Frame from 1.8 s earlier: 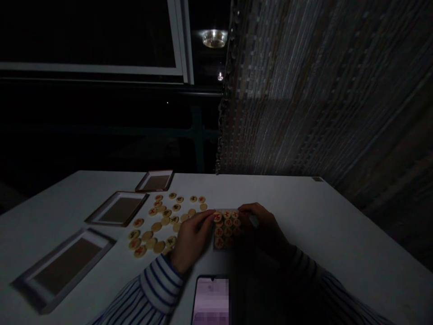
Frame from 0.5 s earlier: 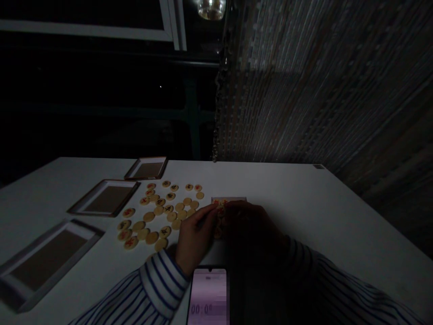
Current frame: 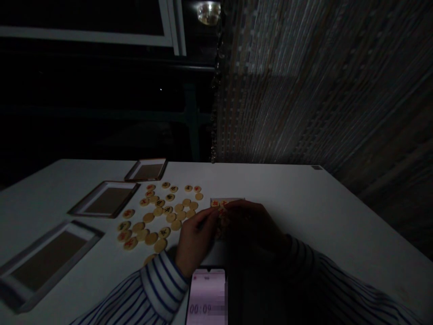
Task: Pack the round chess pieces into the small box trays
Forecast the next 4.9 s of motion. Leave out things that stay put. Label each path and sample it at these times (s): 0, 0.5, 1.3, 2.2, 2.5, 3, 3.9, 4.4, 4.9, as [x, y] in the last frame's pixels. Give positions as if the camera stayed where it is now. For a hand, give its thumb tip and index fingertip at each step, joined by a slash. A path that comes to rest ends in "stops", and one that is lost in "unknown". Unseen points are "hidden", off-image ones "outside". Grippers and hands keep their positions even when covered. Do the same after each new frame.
round wooden chess piece with red character: [222, 209] [220, 212] hidden [222, 209] [221, 211] [222, 212] [236, 188] [242, 193] [242, 198]
left hand: [218, 214]/[221, 210] [222, 216]/[220, 212] [220, 215]/[221, 217] [220, 213]/[220, 211] [218, 213]/[219, 212] [218, 212]/[220, 210] [213, 216]/[215, 211] stops
right hand: [229, 214]/[224, 211] [228, 217]/[222, 213] [224, 227]/[221, 216] [228, 220]/[222, 208] [221, 222]/[220, 225] [222, 217]/[221, 220] [239, 195]/[235, 185] [244, 197]/[241, 189] [243, 201]/[241, 196]

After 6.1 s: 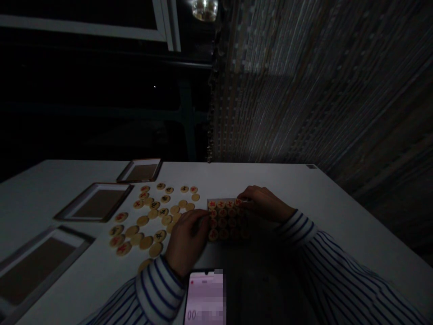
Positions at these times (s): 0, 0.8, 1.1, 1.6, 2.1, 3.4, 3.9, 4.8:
left hand: [207, 219]/[211, 214] [207, 219]/[211, 215] [207, 220]/[211, 216] [208, 219]/[211, 215] [208, 220]/[211, 216] [207, 220]/[210, 215] [211, 228]/[211, 213] [211, 240]/[216, 214]
right hand: [241, 204]/[238, 200] [241, 203]/[238, 201] [241, 203]/[238, 201] [242, 204]/[238, 202] [242, 204]/[238, 202] [248, 205]/[243, 202] [254, 232]/[245, 215] [248, 238]/[241, 220]

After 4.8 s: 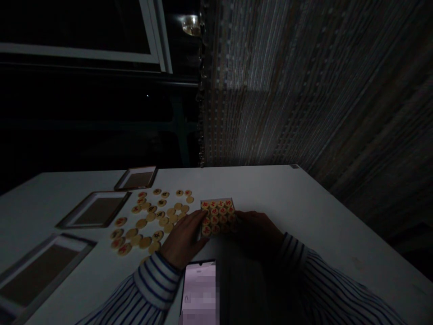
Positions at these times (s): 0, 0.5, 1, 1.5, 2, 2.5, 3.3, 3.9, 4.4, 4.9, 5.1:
left hand: [204, 236]/[208, 212] [206, 235]/[209, 212] [206, 236]/[209, 213] [209, 237]/[209, 214] [208, 237]/[209, 216] [209, 237]/[209, 216] [207, 233]/[207, 214] [205, 230]/[205, 214] [205, 230]/[206, 213] [204, 230]/[204, 213] [201, 226]/[201, 210]
right hand: [237, 232]/[231, 217] [237, 231]/[231, 217] [238, 230]/[232, 215] [236, 233]/[232, 216] [237, 231]/[234, 217] [235, 227]/[233, 211] [239, 223]/[234, 213] [238, 228]/[235, 219] [238, 228]/[234, 222] [238, 228]/[233, 221] [244, 218]/[238, 214]

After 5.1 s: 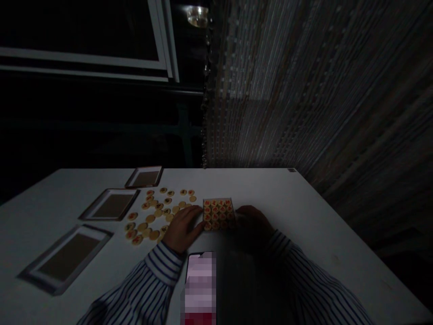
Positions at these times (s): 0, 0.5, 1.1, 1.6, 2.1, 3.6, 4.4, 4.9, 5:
small square cardboard box lid: [145, 178] [145, 178] [145, 178] [145, 178] [145, 178] [145, 176] [149, 165] [157, 164] [158, 165]
left hand: [203, 223]/[203, 209] [188, 213]/[188, 201] [147, 211]/[148, 198] [120, 198]/[119, 189] [118, 186]/[114, 179] [131, 177]/[134, 177] [128, 173]/[133, 169] [132, 174]/[138, 169] [135, 175]/[140, 169]
right hand: [240, 218]/[236, 214] [243, 206]/[239, 199] [210, 186]/[207, 182] [179, 178]/[179, 178] [167, 175]/[166, 177] [156, 180]/[158, 184] [163, 170]/[162, 173] [173, 170]/[173, 170] [176, 170]/[176, 170]

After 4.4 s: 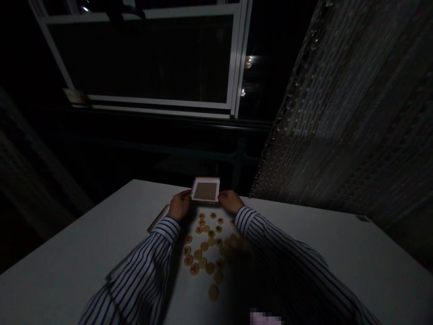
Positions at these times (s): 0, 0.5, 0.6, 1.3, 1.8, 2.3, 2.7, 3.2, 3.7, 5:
small square cardboard box lid: [206, 190] [217, 192] [219, 193] [249, 209] [271, 212] [285, 209] [285, 214] [283, 219] [279, 232] [277, 238]
left hand: [189, 195]/[192, 191] [199, 199]/[200, 194] [201, 201]/[202, 195] [232, 215]/[230, 207] [254, 217]/[249, 208] [269, 209]/[263, 203] [270, 211]/[265, 203] [267, 216]/[262, 205] [264, 215]/[261, 205] [264, 217]/[259, 206]
right hand: [219, 197]/[216, 199] [232, 200]/[230, 199] [236, 202]/[233, 200] [271, 221]/[265, 211] [296, 229]/[287, 217] [303, 233]/[300, 216] [308, 232]/[302, 217] [311, 228]/[302, 225] [306, 227]/[296, 229] [300, 227]/[290, 216]

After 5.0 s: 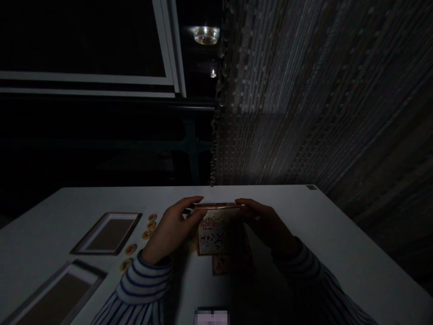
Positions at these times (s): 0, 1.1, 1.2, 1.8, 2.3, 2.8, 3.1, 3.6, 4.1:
left hand: [203, 210]/[203, 197] [216, 222]/[222, 216] [215, 221]/[221, 217] [206, 215]/[211, 206] [207, 217]/[210, 215] [208, 216]/[207, 201] [208, 216]/[209, 202] [208, 216]/[211, 206] [200, 210]/[201, 202]
right hand: [242, 214]/[235, 202] [240, 222]/[233, 203] [239, 221]/[232, 202] [239, 218]/[234, 201] [238, 217]/[229, 210] [233, 222]/[223, 213] [232, 224]/[222, 215] [231, 224]/[222, 216] [240, 217]/[235, 202]

